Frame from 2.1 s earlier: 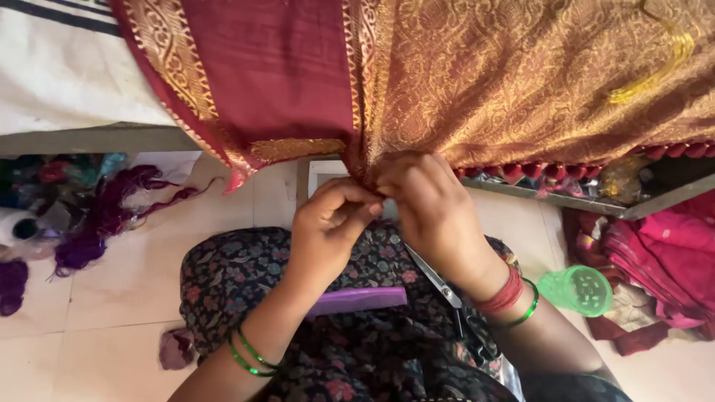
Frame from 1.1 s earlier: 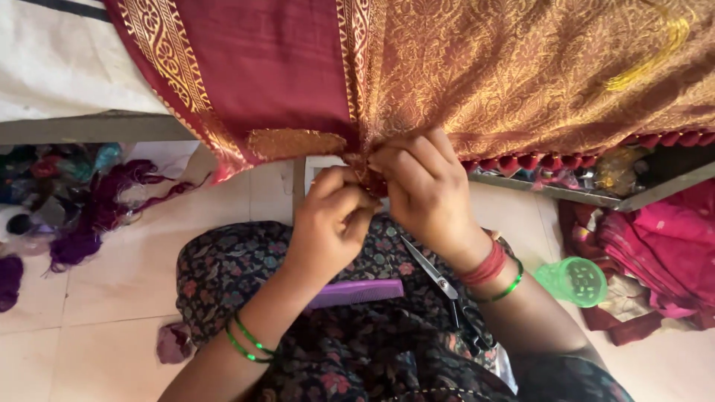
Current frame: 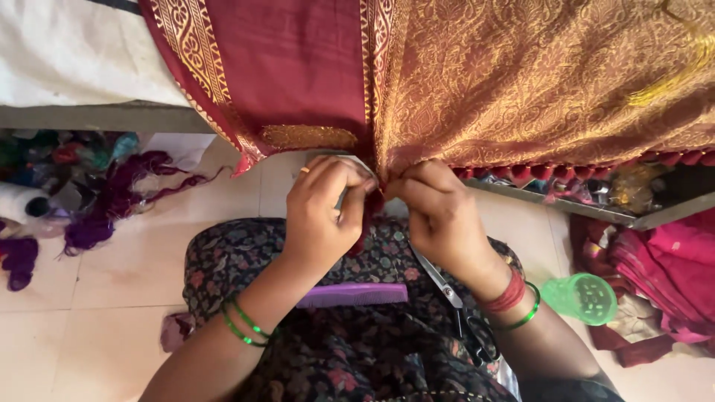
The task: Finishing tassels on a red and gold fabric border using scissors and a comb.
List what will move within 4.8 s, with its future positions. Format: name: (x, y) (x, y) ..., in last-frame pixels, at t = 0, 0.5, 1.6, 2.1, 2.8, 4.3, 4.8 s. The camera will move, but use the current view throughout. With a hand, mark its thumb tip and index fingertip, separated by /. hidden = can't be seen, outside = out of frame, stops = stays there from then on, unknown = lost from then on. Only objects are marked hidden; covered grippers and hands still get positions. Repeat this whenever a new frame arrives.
black-handled metal scissors: (451, 296) (451, 296) (451, 296) (451, 296) (451, 296) (457, 304) (473, 326)
dark red silk thread bundle: (369, 214) (381, 214) (371, 204) (369, 232) (364, 208) (375, 206) (365, 204)
left hand: (365, 177)/(359, 184) (387, 181)/(385, 179) (387, 205)/(383, 200) (394, 209)/(391, 200) (393, 210)/(387, 201) (370, 189)/(365, 186) (377, 176)/(370, 176)
right hand: (416, 198)/(389, 191) (408, 205)/(400, 197) (405, 216)/(406, 193) (401, 216)/(408, 191) (450, 204)/(452, 188) (465, 334)/(468, 322) (503, 374)/(497, 344)

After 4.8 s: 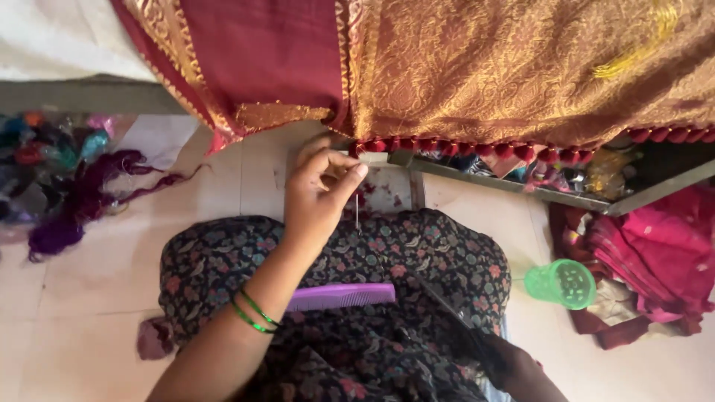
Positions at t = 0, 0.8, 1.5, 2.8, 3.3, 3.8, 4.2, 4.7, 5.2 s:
black-handled metal scissors: (460, 320) (452, 262) (477, 202) (450, 267) (415, 281) stops
dark red silk thread bundle: (349, 197) (334, 193) (351, 189) (287, 251) (260, 288) (334, 194) (481, 195) (430, 196) (417, 215)
left hand: (359, 169)/(353, 169) (325, 169)/(324, 166) (355, 155)/(365, 156) (269, 256)/(282, 262) (210, 302)/(223, 297) (290, 208)/(276, 192) (280, 151)/(260, 129) (311, 176)/(301, 147) (394, 234)/(382, 233)
right hand: (490, 366)/(483, 337) (453, 299)/(461, 286) (487, 255)/(502, 214) (491, 291)/(468, 269) (327, 236)/(309, 226) (413, 166)/(411, 163) (501, 182)/(503, 181) (445, 189)/(457, 173) (487, 177)/(486, 175)

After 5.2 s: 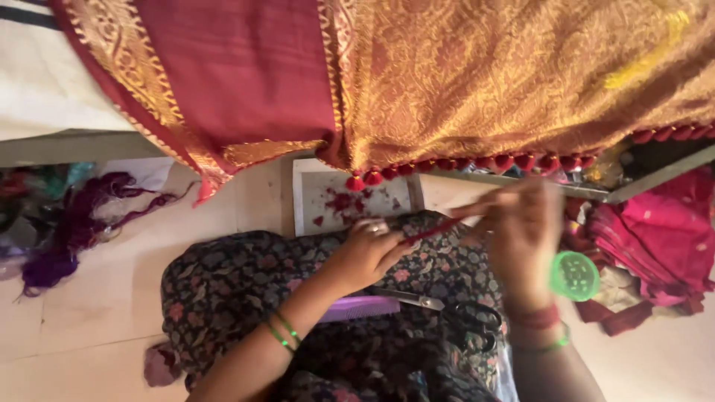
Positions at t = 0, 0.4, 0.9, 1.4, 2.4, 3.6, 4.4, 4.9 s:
pink-purple plastic comb: (357, 307) (357, 307) (357, 307) (357, 307) (425, 268) (533, 234) (527, 237) (487, 240)
dark red silk thread bundle: (433, 231) (535, 224) (493, 230) (459, 248) (213, 209) (477, 247) (458, 260) (454, 270)
left hand: (408, 249)/(395, 248) (347, 188)/(343, 157) (360, 168)/(372, 150) (373, 206)/(379, 182) (207, 180)/(207, 176) (444, 269)/(448, 272) (413, 268)/(414, 273) (422, 278)/(421, 283)
right hand: (510, 191)/(508, 188) (578, 191)/(584, 197) (591, 200)/(597, 207) (430, 247)/(432, 237) (444, 280)/(434, 267) (520, 253)/(518, 257) (516, 263)/(520, 262) (496, 267)/(506, 253)

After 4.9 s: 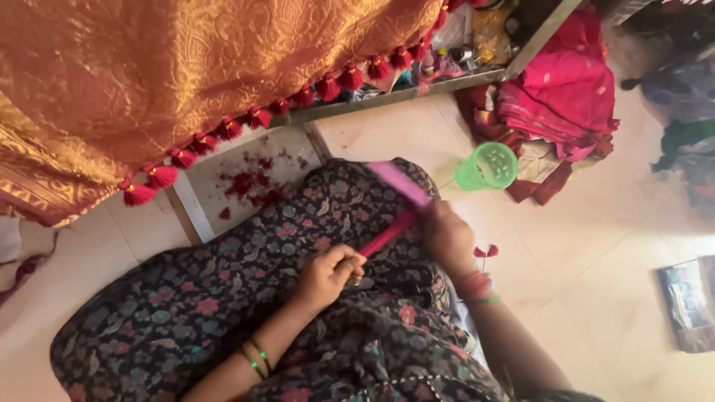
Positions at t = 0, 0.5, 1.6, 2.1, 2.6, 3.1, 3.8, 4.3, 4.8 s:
pink-purple plastic comb: (409, 190) (404, 189) (382, 184) (419, 168) (434, 180) (300, 315) stops
dark red silk thread bundle: (385, 236) (379, 234) (364, 223) (368, 220) (335, 213) (164, 268) (211, 276) (223, 255) hidden
red and gold saree: (156, 76) (156, 76) (156, 76) (156, 76) (156, 76) (156, 76) (176, 85) (169, 90) (172, 90)
left hand: (356, 257)/(358, 261) (346, 252)/(350, 255) (324, 256)/(327, 262) (319, 254)/(324, 260) (264, 233)/(273, 239) (280, 247)/(286, 243) (184, 229)/(194, 223) (184, 248)/(183, 231) (196, 238)/(193, 230)
right hand: (427, 213)/(431, 196) (433, 210)/(437, 200) (416, 201)/(422, 188) (440, 190)/(445, 186) (453, 208)/(453, 195) (320, 251)/(302, 227) (251, 216)/(240, 208) (245, 216)/(232, 214) (246, 215)/(240, 217)

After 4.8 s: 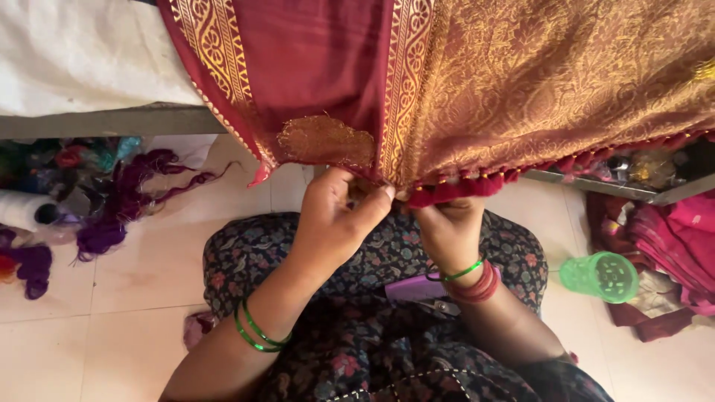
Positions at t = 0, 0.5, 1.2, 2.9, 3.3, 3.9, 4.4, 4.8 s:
dark red silk thread bundle: hidden hidden (419, 201) hidden hidden (399, 180) (414, 198) (394, 194)
red and gold saree: (441, 89) (457, 74) (453, 81) (452, 73) (466, 70) (450, 58) (458, 68) (444, 96)
left hand: (392, 192)/(390, 186) (410, 185)/(419, 181) (419, 172)/(438, 185) (405, 177)/(392, 167) (421, 179)/(414, 173) (394, 176)/(401, 178) (229, 147)/(217, 150) (400, 165)/(406, 162)
right hand: (410, 195)/(406, 194) (487, 228)/(480, 229) (481, 155)/(490, 163) unknown

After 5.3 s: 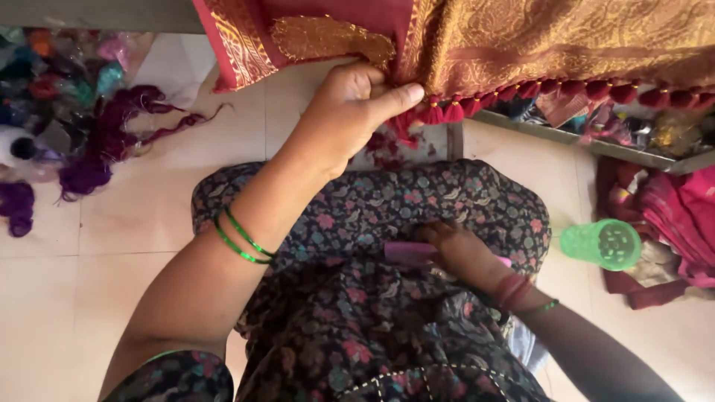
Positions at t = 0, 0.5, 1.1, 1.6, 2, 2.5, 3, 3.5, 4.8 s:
pink-purple plastic comb: (430, 255) (533, 159) (535, 116) (500, 159) (421, 251) stops
dark red silk thread bundle: (402, 128) (383, 180) (400, 151) (412, 136) (410, 134) (424, 142) (440, 197) (453, 164) (421, 139)
red and gold saree: (464, 45) (480, 27) (483, 17) (487, 11) (482, 8) outside (494, 0) (498, 2) outside
left hand: (417, 91)/(425, 93) (426, 103)/(432, 107) (428, 96)/(432, 105) (428, 97)/(431, 109) (412, 139)/(420, 151) (427, 107)/(418, 111) (440, 111)/(443, 127) (424, 128)/(431, 122) (420, 138)/(413, 133)
right hand: (432, 254)/(422, 232) (481, 165)/(456, 139) (468, 151)/(461, 136) (464, 174)/(440, 156) (434, 193)/(435, 162) (432, 139)/(412, 143) (447, 179)/(425, 197) (471, 174)/(447, 198) (435, 123)/(415, 103)

